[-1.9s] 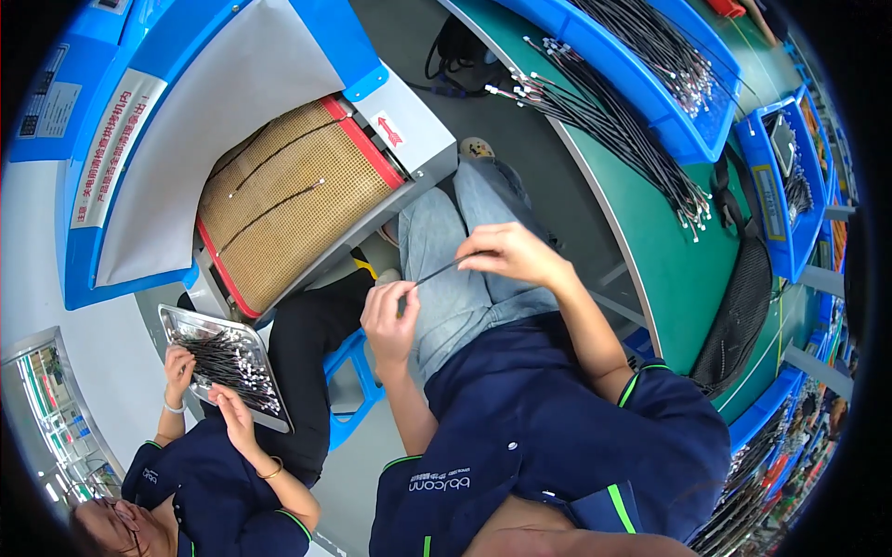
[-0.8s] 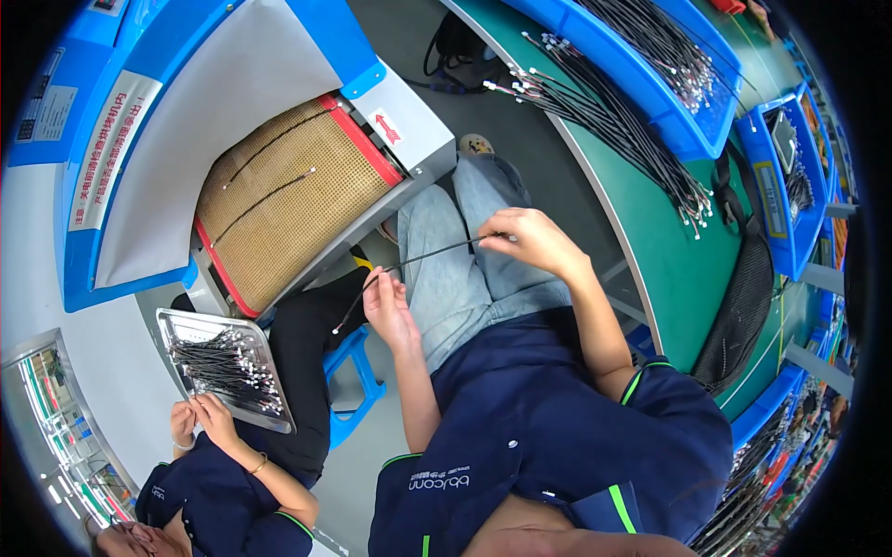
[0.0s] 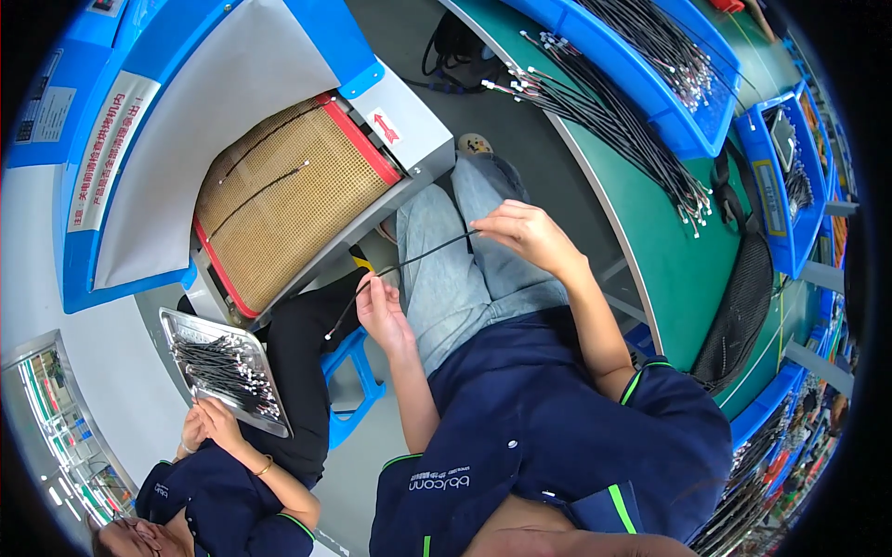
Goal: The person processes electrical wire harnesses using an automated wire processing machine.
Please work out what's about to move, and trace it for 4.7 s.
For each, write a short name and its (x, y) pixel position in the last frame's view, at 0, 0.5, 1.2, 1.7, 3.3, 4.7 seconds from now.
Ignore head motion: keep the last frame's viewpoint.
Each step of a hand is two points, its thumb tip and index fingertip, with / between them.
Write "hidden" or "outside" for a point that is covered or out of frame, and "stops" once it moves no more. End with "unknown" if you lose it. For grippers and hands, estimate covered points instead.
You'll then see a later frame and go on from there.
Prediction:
black cable with white connectors: (420, 256) (414, 260) (407, 263) (376, 272) (250, 204) (319, 150)
right hand: (485, 236)/(476, 225) (480, 242)/(483, 237) (486, 238)/(483, 228) (434, 257)/(433, 242) (335, 183)/(339, 171) (670, 179)/(666, 153)

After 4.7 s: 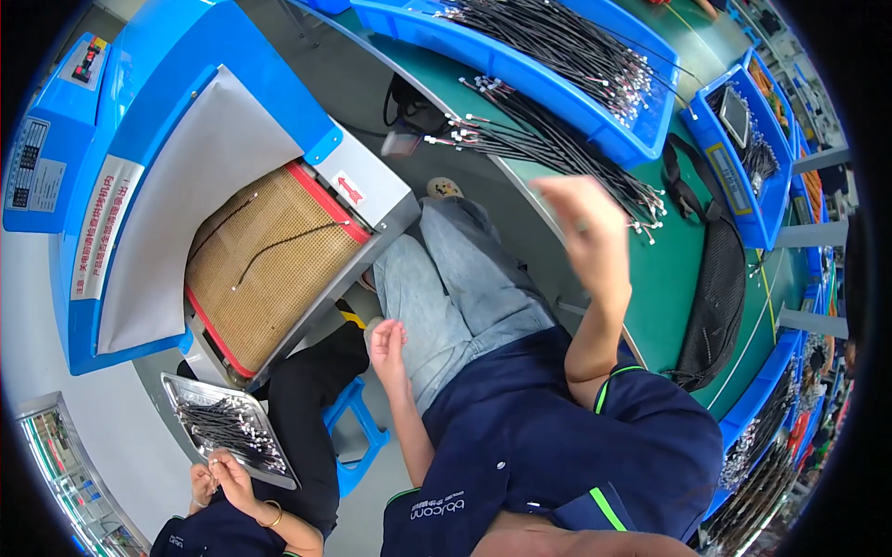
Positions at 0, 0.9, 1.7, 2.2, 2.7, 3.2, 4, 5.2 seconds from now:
black cable with white connectors: hidden (455, 281) (442, 287) (449, 289) (438, 299) (430, 296) (413, 298) (393, 304)
left hand: (395, 325)/(391, 316) (394, 322)/(396, 316) (396, 319)/(393, 315) (396, 328)/(391, 324) (392, 327)/(389, 322) (376, 327)/(373, 324) (377, 312)/(378, 303) (342, 327)/(344, 319)
right hand: (551, 207)/(541, 188) (413, 313)/(405, 310) (407, 310)/(401, 304) (407, 324)/(403, 319) (410, 318)/(407, 312) (417, 305)/(405, 299) (406, 300)/(404, 294) (432, 283)/(434, 278)

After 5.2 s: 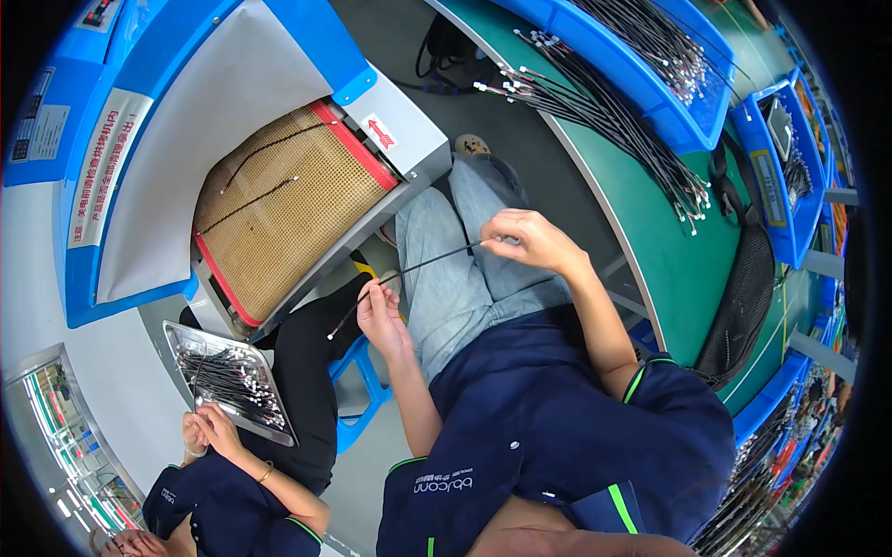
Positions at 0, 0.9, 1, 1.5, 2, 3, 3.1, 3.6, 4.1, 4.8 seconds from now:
black cable with white connectors: (424, 263) (386, 343) (362, 365) (107, 231) (210, 152) (166, 89) stops
black cable with white connectors: hidden hidden hidden hidden hidden (744, 66) (713, 16) (418, 242) (442, 255) (467, 233)
left hand: (370, 286)/(373, 276) (357, 310)/(361, 297) (347, 316)/(350, 301) (306, 271)/(303, 254) (404, 286)/(405, 276) (470, 341)/(472, 323) (438, 314)/(438, 293) (331, 285)/(336, 274) (368, 284)/(374, 285) (422, 292)/(425, 292)
right hand: (487, 245)/(489, 239) (470, 283)/(469, 255) (452, 293)/(450, 272) (259, 188)/(258, 179) (290, 159)/(290, 146) (780, 155)/(786, 159) (770, 127)/(775, 127) (477, 213)/(468, 199) (484, 221)/(470, 204) (500, 218)/(494, 213)

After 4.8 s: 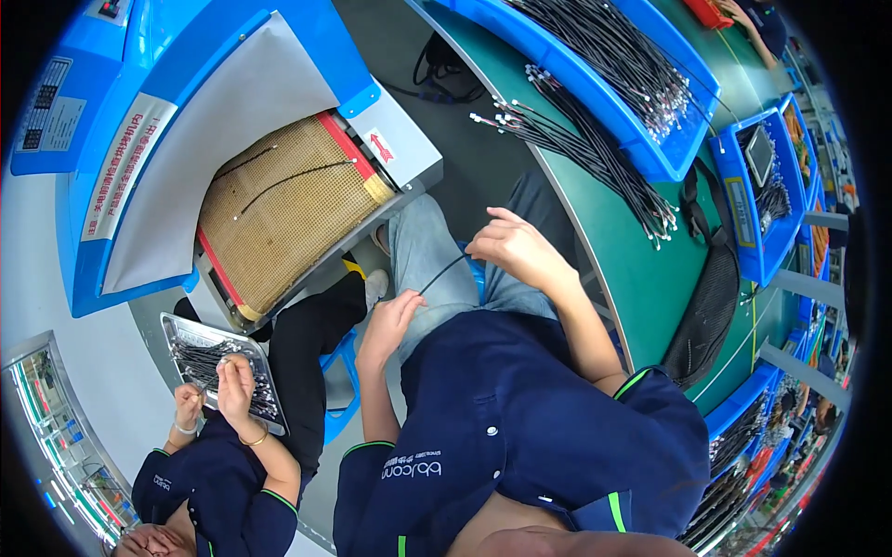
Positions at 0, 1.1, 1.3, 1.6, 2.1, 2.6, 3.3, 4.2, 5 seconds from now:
black cable with white connectors: (457, 260) (466, 260) (470, 260) (476, 261) (478, 268) (467, 265) (465, 267) (407, 250) (398, 251)
left hand: (423, 300)/(424, 299) (414, 289)/(416, 283) (427, 289)/(426, 284) (433, 284)/(430, 277) (434, 280)/(430, 272) (426, 284)/(426, 279) (429, 282)/(424, 277) (382, 271)/(366, 253) (355, 273)/(354, 261)
right hand: (481, 254)/(477, 250) (453, 275)/(446, 265) (446, 281)/(440, 274) (446, 285)/(439, 277) (452, 281)/(448, 274) (452, 278)/(449, 270) (456, 275)/(456, 268) (461, 251)/(461, 240) (473, 244)/(469, 229)

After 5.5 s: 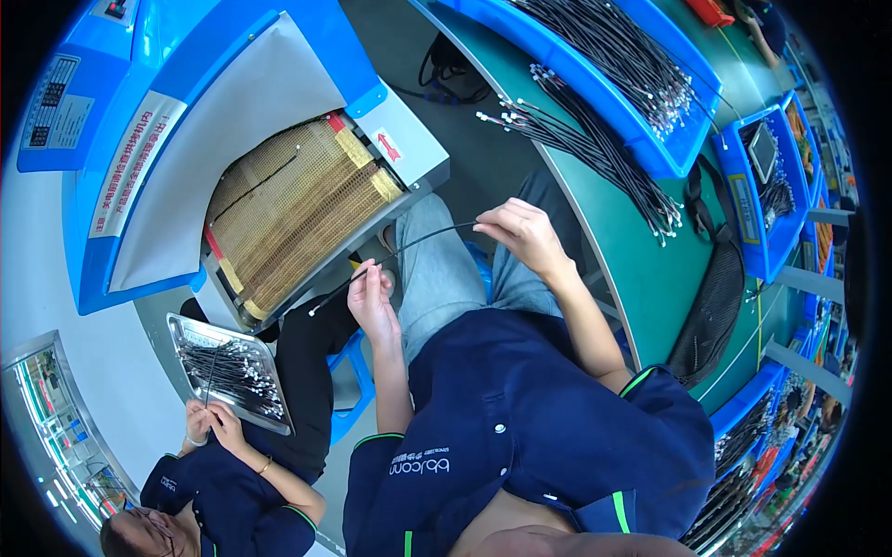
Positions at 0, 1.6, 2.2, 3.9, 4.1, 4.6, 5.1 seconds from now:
black cable with white connectors: (408, 245) (412, 253) (409, 255) (307, 189) stops
black cable with white connectors: hidden hidden hidden hidden hidden (620, 145) (513, 231)
right hand: (482, 228)/(483, 219) (487, 242)/(491, 235) (497, 241)/(495, 223) (615, 179)/(625, 167) (617, 181)/(626, 174) (659, 180)/(662, 171) (567, 239)/(554, 224)

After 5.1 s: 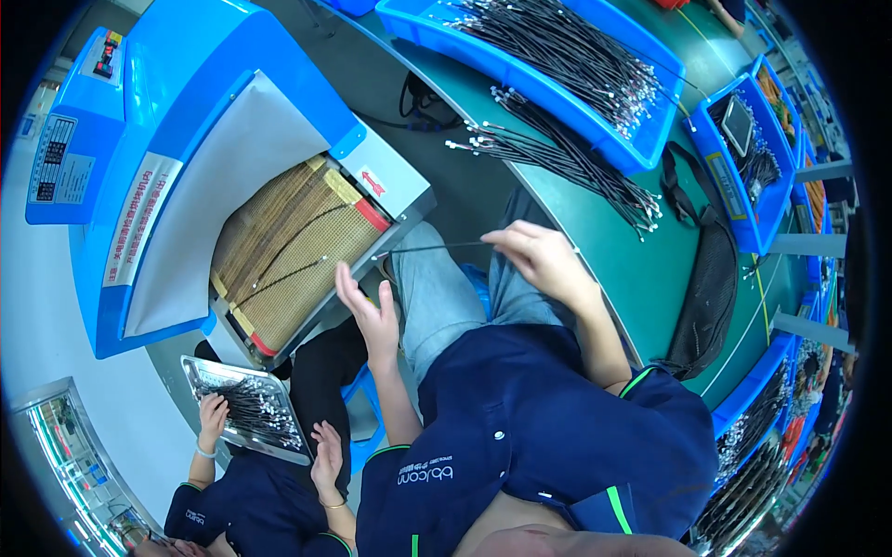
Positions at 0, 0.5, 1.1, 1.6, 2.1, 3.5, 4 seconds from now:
black cable with white connectors: (457, 245) (483, 263) (487, 269) (482, 278) (472, 278) (442, 269) (409, 265)
left hand: (379, 280)/(350, 260) (435, 289)/(441, 288) (453, 297)/(449, 293) (447, 296)/(444, 290) (438, 293)/(436, 288) (427, 274)/(425, 261) (377, 282)/(376, 273)
right hand: (508, 245)/(493, 233) (459, 281)/(452, 274) (465, 291)/(462, 282) (462, 296)/(459, 288) (459, 290)/(457, 282) (441, 275)/(440, 265) (466, 252)/(466, 244)

